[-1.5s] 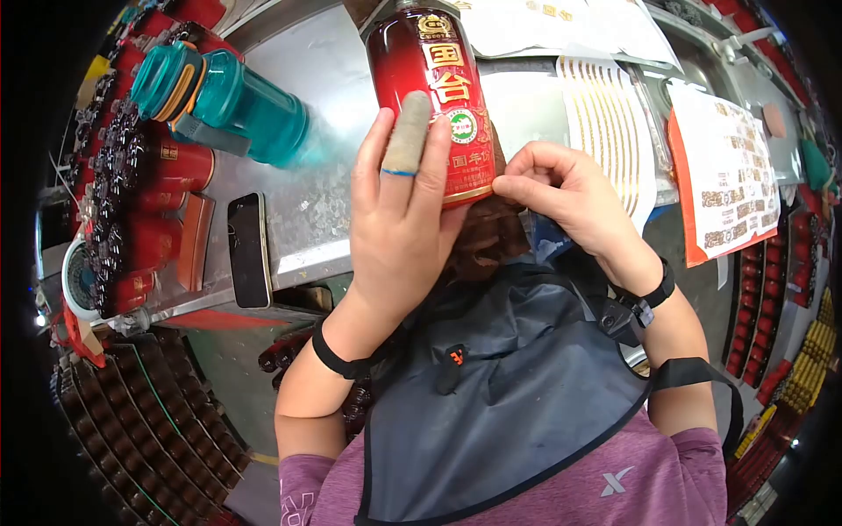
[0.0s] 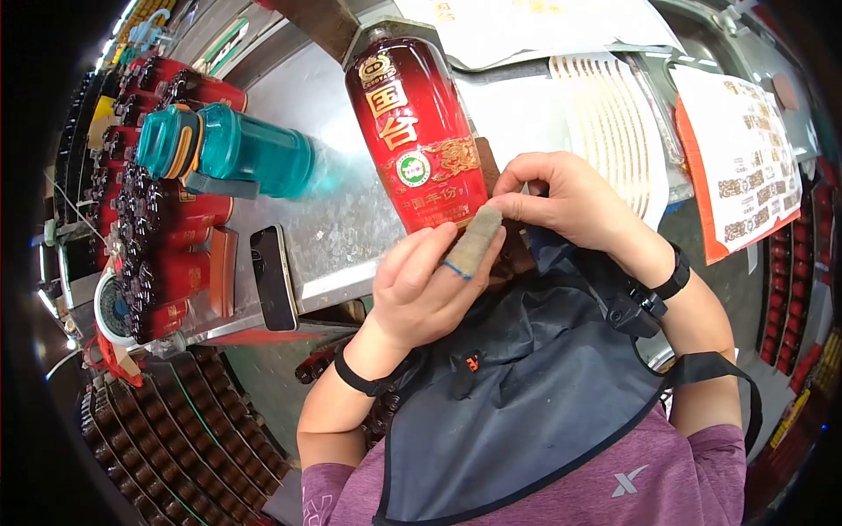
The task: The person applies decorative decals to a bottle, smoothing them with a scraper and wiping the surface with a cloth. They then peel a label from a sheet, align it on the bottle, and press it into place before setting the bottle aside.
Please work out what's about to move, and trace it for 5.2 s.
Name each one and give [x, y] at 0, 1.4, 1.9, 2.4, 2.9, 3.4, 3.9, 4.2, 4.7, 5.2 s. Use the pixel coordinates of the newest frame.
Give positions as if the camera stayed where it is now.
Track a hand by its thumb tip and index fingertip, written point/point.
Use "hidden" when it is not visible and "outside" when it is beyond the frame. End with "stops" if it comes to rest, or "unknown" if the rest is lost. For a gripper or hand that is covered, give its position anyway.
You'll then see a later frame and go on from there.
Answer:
dark blue scraper: [547, 245] [554, 250] [549, 244] [550, 248] [562, 250] [565, 251] [556, 247] [554, 245] [551, 244] [562, 252]
left hand: [472, 260]/[495, 239] [444, 228]/[399, 176] [437, 271]/[448, 251] [468, 257]/[485, 232] [445, 224]/[407, 167] [436, 228]/[384, 178] [430, 243]/[391, 200] [447, 266]/[451, 247] [445, 268]/[461, 244] [451, 222]/[418, 167]
right hand: [490, 208]/[500, 207] [497, 210]/[508, 208] [488, 208]/[504, 209] [489, 211]/[502, 211] [502, 222]/[514, 218] [505, 215]/[512, 217] [491, 213]/[505, 211] [488, 211]/[505, 209] [486, 212]/[502, 208] [497, 216]/[512, 214]

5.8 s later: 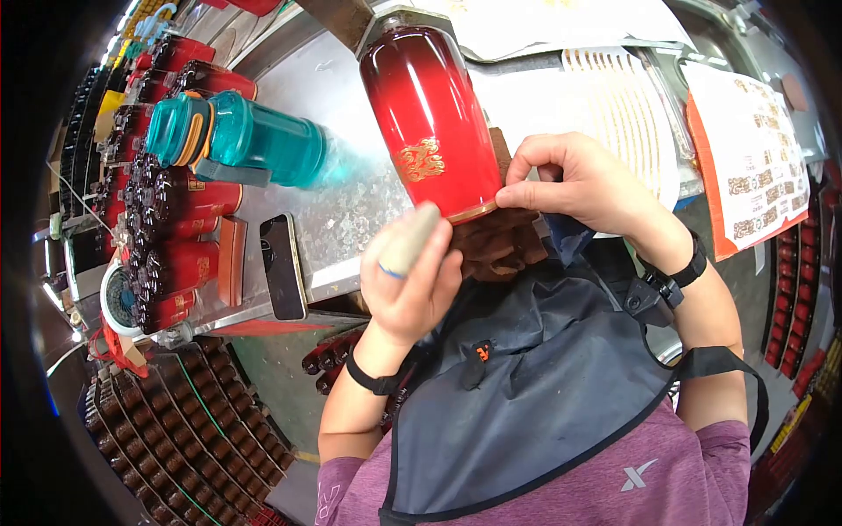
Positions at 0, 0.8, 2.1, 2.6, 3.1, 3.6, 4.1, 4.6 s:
left hand: [447, 243]/[432, 208] [469, 250]/[492, 230] [456, 252]/[474, 232] [448, 262]/[462, 237] [472, 208]/[456, 155] [459, 214]/[410, 159] [450, 214]/[401, 165] [451, 226]/[382, 161]
right hand: [502, 198]/[518, 197] [500, 200]/[513, 203] [502, 200]/[518, 203] [499, 199]/[514, 204] [504, 203]/[516, 209] [498, 202]/[513, 208] [513, 183]/[521, 188] [500, 193]/[490, 165]

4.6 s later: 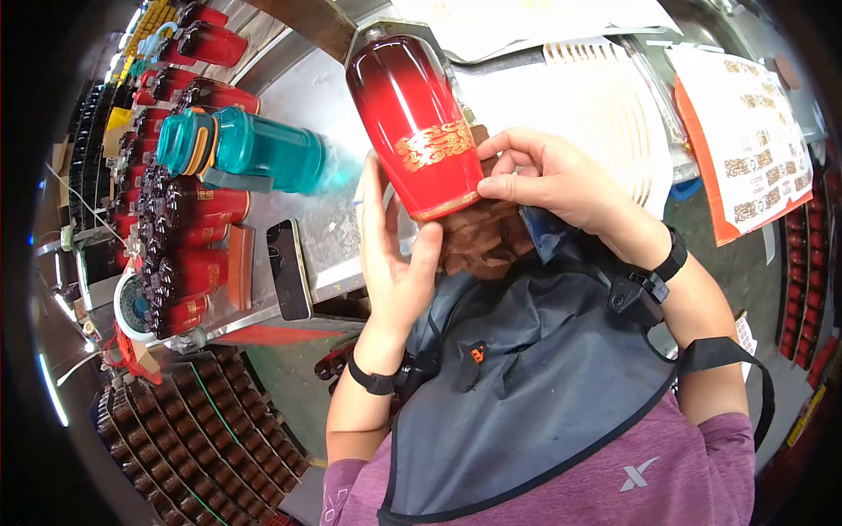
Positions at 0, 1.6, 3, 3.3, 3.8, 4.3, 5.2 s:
thin gold strip decal: [447, 206] [436, 212] [450, 209] [455, 206] [462, 203] [469, 200] [462, 200]
dark blue scraper: [543, 230] hidden [543, 229] [541, 230] [538, 231] [539, 231] [559, 135]
left hand: [435, 219]/[370, 161] [463, 198]/[380, 144] [433, 259]/[430, 225] [439, 253]/[443, 221] [476, 237]/[487, 205] [455, 243]/[472, 214] [428, 254]/[443, 224]

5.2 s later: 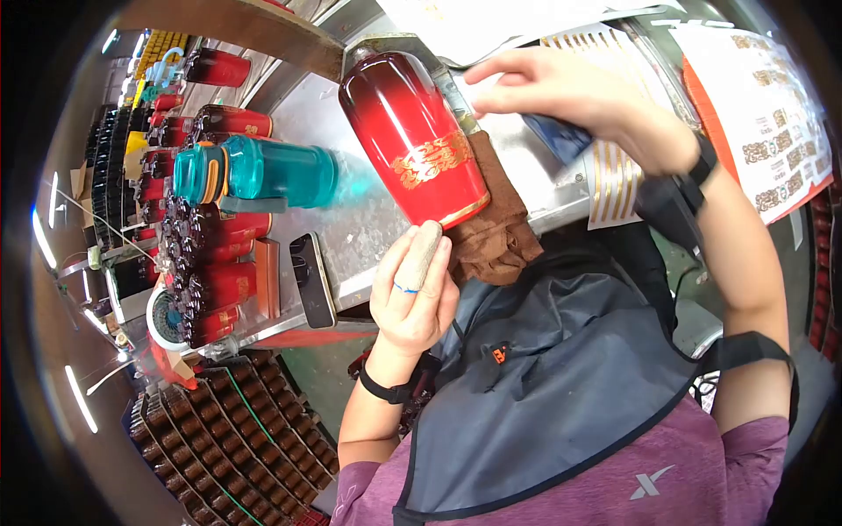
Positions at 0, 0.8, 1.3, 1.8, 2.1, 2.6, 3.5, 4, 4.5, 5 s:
dark blue scraper: [558, 137] [487, 110] [489, 110] [491, 112] [498, 97] [497, 98] [493, 146] [498, 146] [487, 129] [500, 128]
right hand: [474, 110]/[474, 95] [404, 111]/[420, 118] [397, 113]/[419, 118] [393, 119]/[418, 118] [391, 122]/[431, 110] [386, 118]/[435, 114] [384, 146]/[432, 114] [396, 154]/[433, 106] [370, 136]/[421, 111] [387, 140]/[430, 98]

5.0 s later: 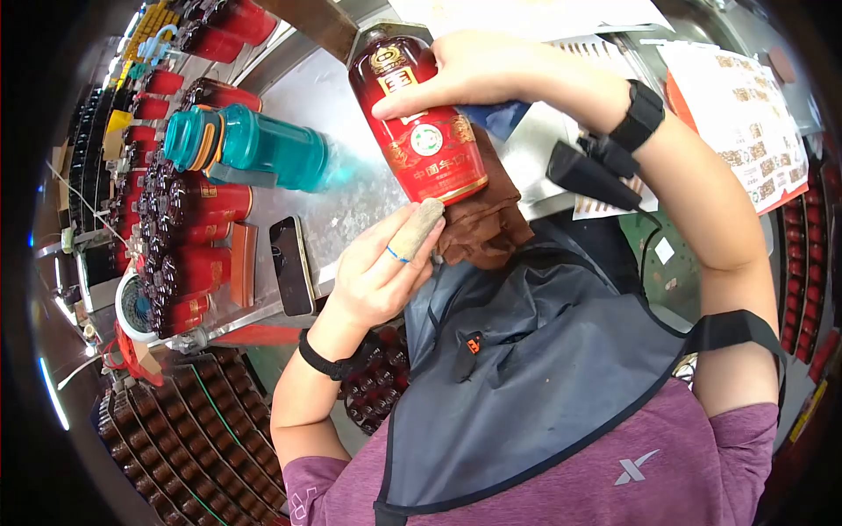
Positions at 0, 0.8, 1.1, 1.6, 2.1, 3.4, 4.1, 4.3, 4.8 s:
red glass liquor bottle: [416, 121] [417, 119] [416, 118] [415, 117] [414, 112] [416, 126] [416, 128] [419, 132] [417, 138]
thin gold strip decal: [462, 191] [463, 191] [464, 190] [465, 190] hidden [449, 211] [451, 205] [453, 210] [458, 213]
dark blue scraper: [499, 118] [495, 100] [507, 86] [503, 89] [495, 137] outside outside outside outside
left hand: [416, 251]/[438, 223] [417, 250]/[439, 221] [414, 248]/[437, 223] [415, 245]/[440, 223] [477, 213]/[510, 183] [469, 209]/[365, 136] [476, 212]/[367, 130] [469, 210]/[379, 138] [457, 202]/[369, 140]
right hand: [394, 118]/[433, 86] [402, 100]/[428, 103] [411, 86]/[422, 89] [416, 90]/[429, 95] [402, 111]/[444, 81] outside outside outside [674, 2]/[675, 11]

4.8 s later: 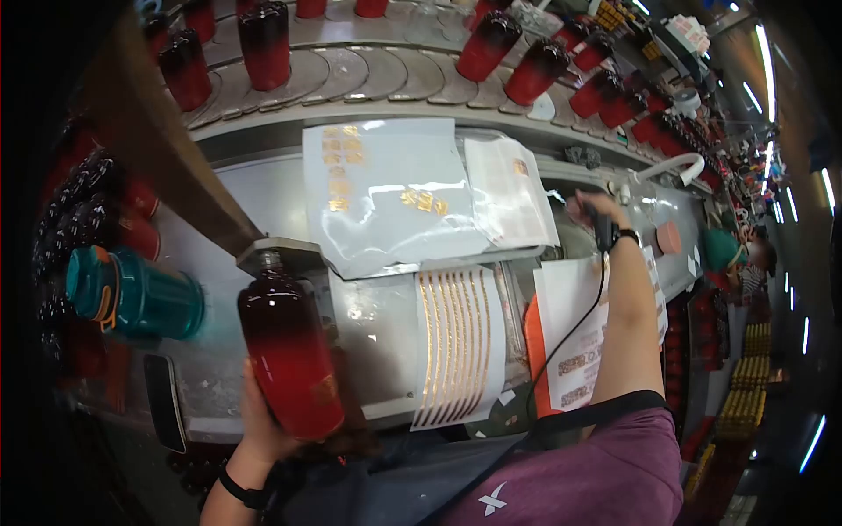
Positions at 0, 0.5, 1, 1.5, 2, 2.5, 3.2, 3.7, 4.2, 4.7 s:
red glass liquor bottle: [289, 355] [287, 357] [291, 355] [281, 356] [268, 369] [277, 353] [279, 355] [278, 357] [277, 361] [273, 363]
thin gold strip decal: [320, 434] [318, 434] [317, 434] [303, 436] [300, 434] [298, 432] [300, 434] [298, 436] [293, 436] [290, 435]
dark blue scraper: [559, 184] [554, 184] [543, 190] [534, 182] [347, 389] [367, 382] [355, 396] [350, 366] [320, 396] [321, 393]
square gold character label: [520, 167] [520, 167] [527, 169] [500, 145] [288, 344] [298, 333] [292, 330] stops
left hand: [317, 412]/[250, 356] [325, 416]/[244, 355] [325, 426]/[248, 355] [319, 426]/[232, 345] [302, 427]/[230, 332] [267, 345]/[254, 294] [264, 340]/[253, 291] [261, 349]/[257, 294] [260, 351]/[259, 297] [247, 345]/[253, 297]
right hand: [579, 193]/[575, 202] [536, 159]/[538, 173] [521, 166]/[536, 183] [512, 145]/[512, 146] [283, 353]/[285, 326] [297, 329]/[315, 280] [290, 346]/[307, 293] [357, 344]/[342, 326] [320, 393]/[324, 365] [318, 390]/[323, 364]

